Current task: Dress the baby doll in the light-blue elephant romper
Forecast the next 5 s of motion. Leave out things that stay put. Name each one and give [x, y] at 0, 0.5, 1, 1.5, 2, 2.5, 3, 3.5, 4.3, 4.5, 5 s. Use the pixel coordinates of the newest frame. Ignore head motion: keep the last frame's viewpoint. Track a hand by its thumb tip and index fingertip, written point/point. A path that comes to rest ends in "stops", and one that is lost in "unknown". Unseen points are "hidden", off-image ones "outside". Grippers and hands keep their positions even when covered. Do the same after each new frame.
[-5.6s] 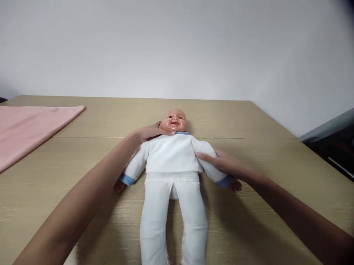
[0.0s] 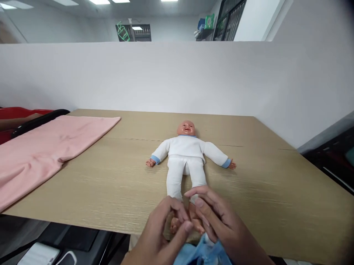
light-blue elephant romper: [202, 253] [190, 250] [195, 238] [184, 234] [188, 238] [190, 245] [185, 240] [180, 235] [182, 228] [183, 222] [186, 211]
left hand: [190, 225]/[187, 222] [182, 225]/[184, 224] [166, 178]/[169, 180] [189, 223]/[189, 213] [178, 234]/[187, 221] [174, 256]/[186, 246] outside/[185, 237] [165, 222]/[167, 214] [170, 219]/[175, 204] [167, 211]/[170, 198] [172, 204]/[170, 199]
right hand: [199, 196]/[189, 198] [197, 256]/[186, 207] [204, 209]/[193, 212] [189, 231]/[188, 205] unknown

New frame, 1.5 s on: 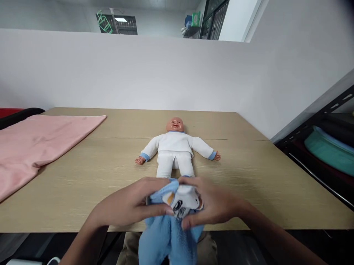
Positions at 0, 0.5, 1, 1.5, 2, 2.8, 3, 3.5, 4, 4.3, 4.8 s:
light-blue elephant romper: [171, 221] [176, 225] [178, 230] [173, 226] [170, 225] [172, 218] [173, 212] [176, 202] [177, 191] [180, 196] [183, 201]
left hand: [175, 211]/[176, 202] [166, 222]/[175, 210] [162, 241]/[175, 232] [166, 250]/[174, 225] [155, 215]/[158, 208] [161, 211]/[165, 197] [157, 205]/[160, 192] [162, 197]/[160, 192] [160, 186]/[160, 178] [155, 177]/[152, 181] [186, 191]/[180, 178]

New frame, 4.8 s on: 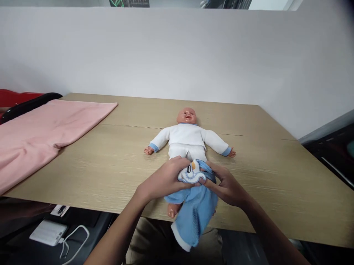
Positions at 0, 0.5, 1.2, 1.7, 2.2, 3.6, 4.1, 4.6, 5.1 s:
light-blue elephant romper: [194, 197] [197, 200] [198, 197] [202, 198] [202, 203] [204, 190] [205, 208] [205, 210] [200, 196]
left hand: [198, 188]/[192, 174] [203, 197]/[202, 176] [198, 178]/[196, 171] [198, 187]/[193, 171] [207, 193]/[204, 185] [196, 190]/[199, 181] [190, 197]/[196, 194] [192, 197]/[198, 188] [195, 200]/[196, 193]
right hand: [199, 180]/[198, 172] [208, 181]/[205, 181] [214, 178]/[208, 184] [215, 177]/[211, 177] [210, 186]/[206, 184] [207, 192]/[208, 186] [212, 215]/[207, 204] [212, 216]/[213, 204] [211, 202]/[211, 186]

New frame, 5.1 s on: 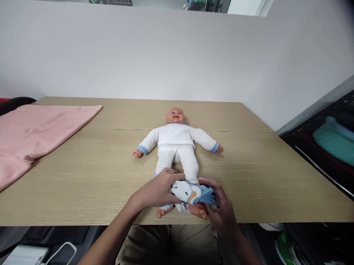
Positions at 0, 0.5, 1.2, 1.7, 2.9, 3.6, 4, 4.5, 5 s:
light-blue elephant romper: [191, 194] [186, 182] [180, 173] [179, 167] [181, 161] [178, 156] [179, 161] [180, 163] [182, 163]
left hand: [186, 199]/[187, 191] [190, 181]/[179, 170] [164, 160]/[160, 162] [162, 148]/[160, 151] [162, 141]/[162, 141] [166, 133]/[165, 138] [160, 143]/[161, 140] [164, 139]/[164, 138] [160, 139]/[161, 141]
right hand: [202, 198]/[201, 183] [199, 186]/[195, 177] [193, 155]/[194, 158] [188, 144]/[190, 148] [197, 144]/[193, 142] [189, 132]/[191, 134] [196, 143]/[195, 146] [196, 139]/[193, 138] [195, 135]/[192, 135]

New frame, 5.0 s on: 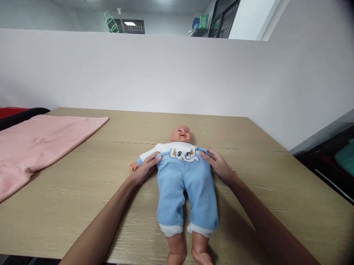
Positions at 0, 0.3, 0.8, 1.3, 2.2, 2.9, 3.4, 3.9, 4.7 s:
left hand: [163, 157]/[164, 158] [161, 152]/[159, 154] [160, 154]/[158, 155] [159, 159]/[159, 159] [153, 147]/[152, 150] [161, 141]/[160, 143] unknown
right hand: [200, 153]/[197, 153] [192, 152]/[191, 143] [154, 152]/[146, 148] [158, 142]/[151, 139] [160, 145]/[159, 146] [163, 142]/[165, 143] [173, 144]/[175, 144] [171, 145]/[172, 142] [182, 148]/[186, 152]

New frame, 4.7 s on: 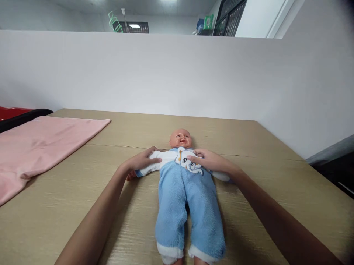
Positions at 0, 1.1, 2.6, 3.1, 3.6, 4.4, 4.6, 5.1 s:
left hand: [162, 160]/[161, 155] [212, 171]/[211, 166] [202, 151]/[203, 150] [194, 150]/[198, 148] [195, 151]/[198, 149] [169, 147]/[168, 149] [171, 151]/[172, 153] [172, 151]/[171, 150]
right hand: [186, 156]/[190, 160] [236, 170]/[239, 159] unknown

